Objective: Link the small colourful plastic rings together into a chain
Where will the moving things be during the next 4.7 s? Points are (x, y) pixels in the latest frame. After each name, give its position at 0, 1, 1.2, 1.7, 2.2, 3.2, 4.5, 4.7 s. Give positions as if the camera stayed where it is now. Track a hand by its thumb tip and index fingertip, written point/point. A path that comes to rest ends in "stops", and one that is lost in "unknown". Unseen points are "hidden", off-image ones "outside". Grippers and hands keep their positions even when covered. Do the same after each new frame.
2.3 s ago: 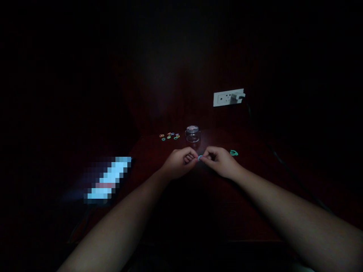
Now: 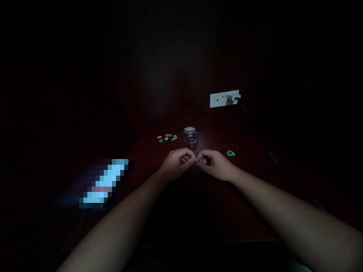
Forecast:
right hand: (197, 165)/(198, 165) (198, 160)/(199, 162) (199, 159)/(199, 161) (200, 158)/(199, 160) (197, 160)/(198, 161) (198, 158)/(199, 158) stops

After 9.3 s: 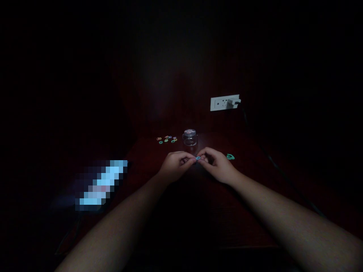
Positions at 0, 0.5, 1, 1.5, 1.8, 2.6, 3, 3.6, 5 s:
right hand: (199, 161)/(198, 160) (200, 160)/(199, 161) (199, 161)/(203, 164) (199, 162)/(205, 165) (199, 164)/(205, 167) (199, 162)/(199, 164) stops

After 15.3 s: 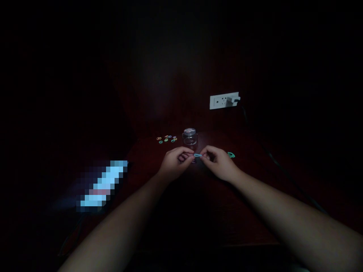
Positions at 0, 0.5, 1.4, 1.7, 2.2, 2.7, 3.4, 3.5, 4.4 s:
light blue ring: (198, 156) (203, 148) (196, 160) (193, 157) (191, 153) (204, 154) stops
left hand: (193, 158)/(194, 153) (190, 155)/(192, 151) (194, 160)/(196, 157) (191, 156)/(191, 154) (192, 152)/(190, 151) (205, 153)/(204, 153) (195, 144)/(194, 147) (191, 143)/(191, 144) (202, 151)/(203, 146)
right hand: (201, 158)/(201, 159) (204, 151)/(207, 154) (198, 164)/(200, 166) (196, 179)/(211, 179) (198, 191)/(209, 191) stops

